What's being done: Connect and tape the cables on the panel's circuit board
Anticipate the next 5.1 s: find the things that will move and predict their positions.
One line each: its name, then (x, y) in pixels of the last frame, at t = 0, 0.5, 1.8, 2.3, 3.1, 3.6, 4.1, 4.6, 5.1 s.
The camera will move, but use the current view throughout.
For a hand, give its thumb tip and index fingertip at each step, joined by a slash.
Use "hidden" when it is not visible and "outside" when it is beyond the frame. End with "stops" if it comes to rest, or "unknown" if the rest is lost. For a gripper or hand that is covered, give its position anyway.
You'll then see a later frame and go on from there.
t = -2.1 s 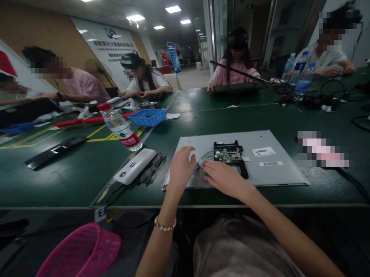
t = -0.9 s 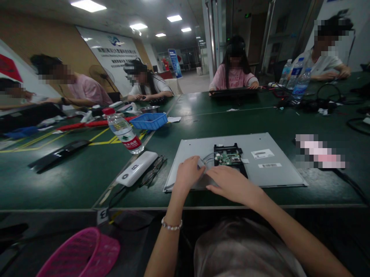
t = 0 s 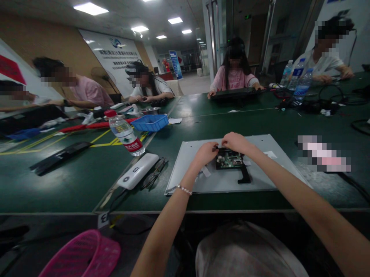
long white tape strip: (205, 170) (205, 170) (205, 170) (205, 170) (203, 160) (202, 160) hidden hidden hidden
left hand: (217, 150)/(220, 146) (215, 146)/(216, 141) (225, 143)/(228, 143) (208, 150)/(206, 143) (194, 155)/(198, 155) (198, 153)/(199, 149) (227, 168)/(221, 142) stops
right hand: (227, 143)/(225, 144) (239, 146)/(238, 145) unknown

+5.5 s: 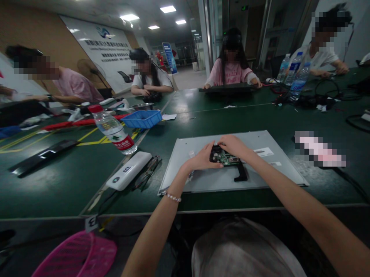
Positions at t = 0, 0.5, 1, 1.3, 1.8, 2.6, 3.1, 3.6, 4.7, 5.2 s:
short white tape strip: hidden hidden hidden hidden (244, 159) (254, 154) stops
right hand: (220, 145)/(219, 147) (220, 145)/(218, 146) (220, 145)/(217, 147) (220, 144)/(218, 144) (248, 157)/(244, 155) (254, 152)/(255, 153) (257, 149)/(255, 151) (257, 146)/(254, 146) (219, 146)/(217, 143) (219, 144)/(218, 141)

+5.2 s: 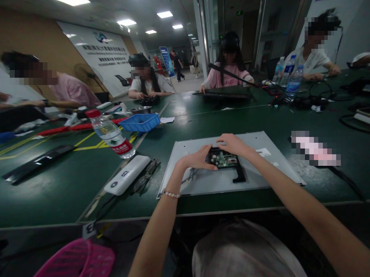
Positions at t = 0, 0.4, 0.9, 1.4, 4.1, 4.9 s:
right hand: (218, 146)/(217, 143) (218, 146)/(215, 148) (234, 141)/(232, 143) (234, 142)/(232, 143) (218, 147)/(215, 148) (252, 156)/(249, 152)

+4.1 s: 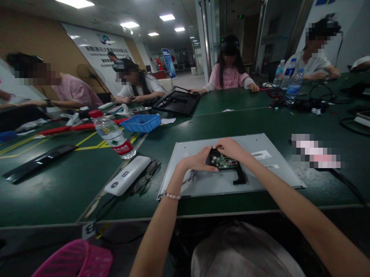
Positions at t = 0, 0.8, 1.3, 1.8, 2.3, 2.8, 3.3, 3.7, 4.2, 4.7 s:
short white tape strip: hidden (251, 155) (252, 156) (243, 160) stops
right hand: (219, 149)/(216, 149) (253, 158)/(249, 154) (252, 157)/(248, 156) (246, 159)/(242, 160) (243, 162)/(240, 163) (244, 162)/(241, 162) (244, 162)/(242, 162) (246, 159)/(244, 160) stops

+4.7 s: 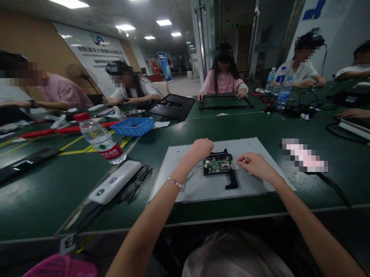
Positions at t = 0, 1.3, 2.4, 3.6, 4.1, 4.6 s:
short white tape strip: (235, 165) (243, 165) hidden hidden hidden hidden
right hand: (240, 163)/(238, 164) (245, 163)/(245, 164) (208, 153)/(208, 153) (212, 151)/(211, 153) (210, 152)/(208, 154) (209, 153)/(207, 154)

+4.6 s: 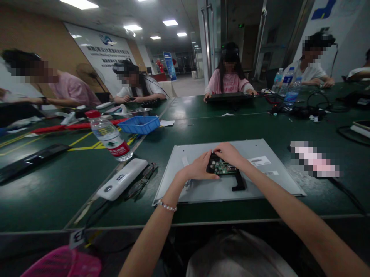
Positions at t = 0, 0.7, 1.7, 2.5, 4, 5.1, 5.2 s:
short white tape strip: hidden (251, 165) (243, 166) (242, 166) (252, 162) stops
left hand: (219, 179)/(213, 150) (219, 175)/(212, 147) (235, 174)/(244, 164) (233, 175)/(244, 162) (214, 152)/(216, 148) (202, 150)/(200, 147) (193, 156)/(191, 151)
right hand: (216, 152)/(213, 153) (234, 152)/(230, 150) (245, 166)/(241, 166) (246, 166)/(242, 162) (256, 164)/(255, 165) (258, 160)/(255, 159) (258, 160)/(255, 159)

